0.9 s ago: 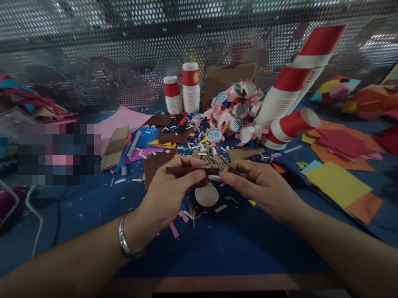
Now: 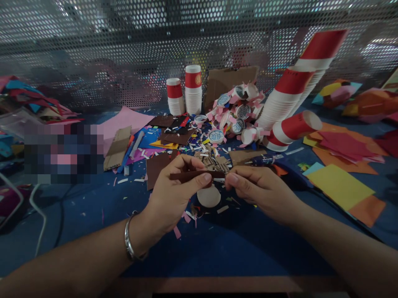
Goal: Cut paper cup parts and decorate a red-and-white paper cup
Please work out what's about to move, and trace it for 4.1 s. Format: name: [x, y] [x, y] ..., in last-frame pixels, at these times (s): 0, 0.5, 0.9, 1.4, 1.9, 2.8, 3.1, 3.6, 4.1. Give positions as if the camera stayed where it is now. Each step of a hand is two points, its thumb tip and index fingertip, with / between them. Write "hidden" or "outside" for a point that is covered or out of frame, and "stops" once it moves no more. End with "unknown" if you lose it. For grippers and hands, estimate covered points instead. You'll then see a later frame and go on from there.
brown paper strip: [197, 175] [197, 175] [195, 173] [209, 179] [203, 191] [223, 210] [224, 213] [226, 216] [222, 207]
small metal scissors: [229, 172] [229, 174] [227, 171] [238, 171] [237, 179] [223, 181] [221, 181] [220, 183] [223, 179]
left hand: [214, 173]/[202, 169] [215, 174]/[207, 169] [212, 172]/[205, 168] [217, 175]/[217, 178] [227, 195]/[217, 199] [231, 194]/[217, 198] [228, 196]/[219, 199] [233, 204]/[219, 202] [232, 198]/[219, 199]
right hand: [226, 175]/[232, 193] [229, 169]/[235, 190] [226, 171]/[232, 186] [225, 175]/[231, 182] [221, 186]/[230, 191] [220, 187]/[229, 197] [220, 188]/[230, 199] [219, 189]/[237, 200] [222, 182]/[237, 198]

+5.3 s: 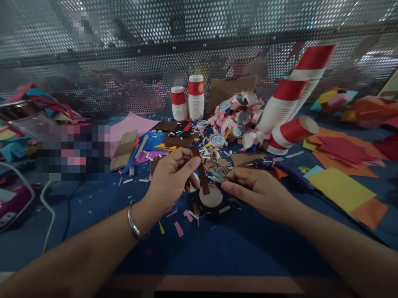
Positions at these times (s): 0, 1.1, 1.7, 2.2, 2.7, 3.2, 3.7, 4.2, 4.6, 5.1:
brown paper strip: [201, 171] [205, 170] [209, 174] [211, 176] [215, 174] [219, 182] [212, 166] [202, 173] [201, 173] [199, 175]
small metal scissors: [223, 178] [226, 172] [226, 174] [234, 176] [232, 165] [236, 169] [244, 165] [233, 171] [223, 173] [222, 174]
left hand: [203, 157]/[199, 161] [206, 169]/[201, 164] [210, 173]/[204, 168] [215, 176]/[211, 172] [219, 177]/[210, 176] [211, 181]/[216, 184] [214, 171]/[212, 167] [223, 176]/[226, 176] [221, 174]/[223, 176] [227, 179]/[224, 181]
right hand: [220, 182]/[234, 194] [224, 176]/[236, 190] [225, 179]/[237, 192] [224, 178]/[240, 192] [228, 169]/[237, 181] [226, 182]/[232, 183] [231, 174]/[238, 180] [225, 180]/[233, 188] [223, 180]/[228, 191] [222, 183]/[230, 194]

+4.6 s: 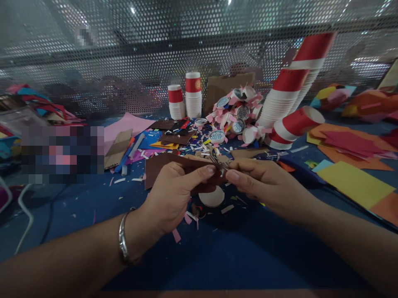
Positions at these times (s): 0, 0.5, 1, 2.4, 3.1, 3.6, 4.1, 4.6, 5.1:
brown paper strip: [198, 166] [195, 167] [196, 168] [190, 162] [181, 150] [216, 174] [225, 172] [225, 187] [215, 180]
small metal scissors: [223, 166] [222, 167] [223, 168] [226, 164] [232, 178] [236, 169] [239, 168] [241, 170] [243, 166]
left hand: [221, 165]/[223, 168] [229, 170]/[224, 173] [231, 172]/[225, 174] [219, 163]/[219, 169] [202, 150]/[206, 152] [244, 195]/[225, 159] [236, 191]/[222, 158] [236, 207]/[235, 177] [227, 194]/[227, 157]
right hand: [223, 172]/[230, 187] [222, 176]/[232, 190] [223, 176]/[233, 193] [228, 171]/[240, 184] [225, 187]/[243, 192] [223, 182]/[233, 184] [220, 180]/[227, 184] [222, 181]/[229, 182] [237, 162]/[233, 173]

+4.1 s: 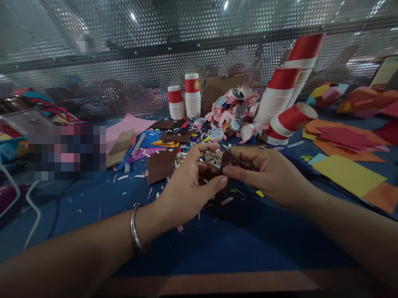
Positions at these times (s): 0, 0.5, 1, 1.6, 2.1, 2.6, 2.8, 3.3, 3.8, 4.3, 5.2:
brown paper strip: [224, 164] [224, 178] [215, 172] [213, 166] [221, 169] [221, 170] [218, 163] [212, 164] [201, 178] [189, 165] [197, 163]
small metal scissors: [236, 160] [239, 162] [240, 157] [226, 169] [226, 178] [227, 177] [225, 173] [238, 178] [239, 179] [237, 186] [236, 192]
left hand: [234, 181]/[221, 152] [235, 195]/[233, 169] [226, 184]/[225, 150] [227, 180]/[221, 136] [235, 193]/[233, 148] [234, 195]/[237, 150] [233, 191]/[229, 144] [220, 194]/[219, 143] [208, 219]/[201, 163] [198, 168]/[204, 159] [200, 160]/[204, 164]
right hand: [219, 170]/[226, 175] [221, 172]/[228, 174] [234, 152]/[231, 165] [224, 173]/[233, 186] [222, 186]/[230, 195] [222, 184]/[243, 194] [222, 181]/[240, 192] [227, 182]/[248, 189] [234, 183]/[247, 185] [238, 187]/[246, 186] [244, 171]/[242, 175]

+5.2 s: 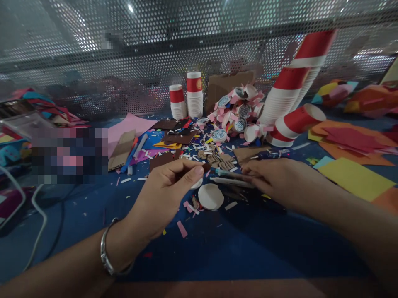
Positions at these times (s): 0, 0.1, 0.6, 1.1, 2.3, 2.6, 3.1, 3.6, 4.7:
brown paper strip: [202, 169] [205, 171] [205, 172] [205, 169] hidden hidden hidden hidden [196, 184]
thick white marker: [232, 182] [234, 185] [235, 183] [238, 184] [237, 197] [239, 214] [233, 224] [235, 238] [227, 184]
left hand: [205, 167]/[209, 170] [208, 170]/[209, 172] [212, 173]/[201, 177] [210, 171]/[204, 180] [247, 228]/[227, 233] [259, 253]/[231, 254] [245, 279]/[228, 281] outside [204, 168]/[197, 177]
right hand: [249, 174]/[246, 178] [251, 175]/[249, 180] [253, 176]/[253, 182] [267, 180]/[273, 186] [230, 192]/[244, 201] [231, 207]/[258, 223] [236, 232]/[261, 233] [237, 243]/[267, 245] [225, 196]/[230, 195]

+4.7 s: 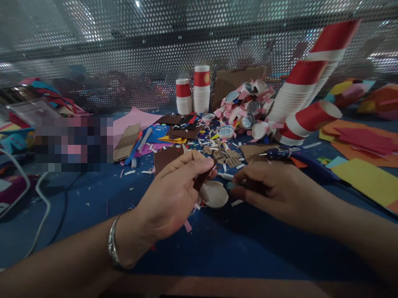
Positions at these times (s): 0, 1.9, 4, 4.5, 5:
brown paper strip: [203, 175] [217, 172] stops
thick white marker: [233, 179] [271, 208] hidden [266, 205] [266, 206]
left hand: [212, 159]/[205, 168] [229, 173]/[215, 175] [217, 170]/[212, 178] [222, 173]/[215, 180] [223, 173]/[216, 180]
right hand: [232, 190]/[236, 190] [261, 207]/[244, 198] unknown

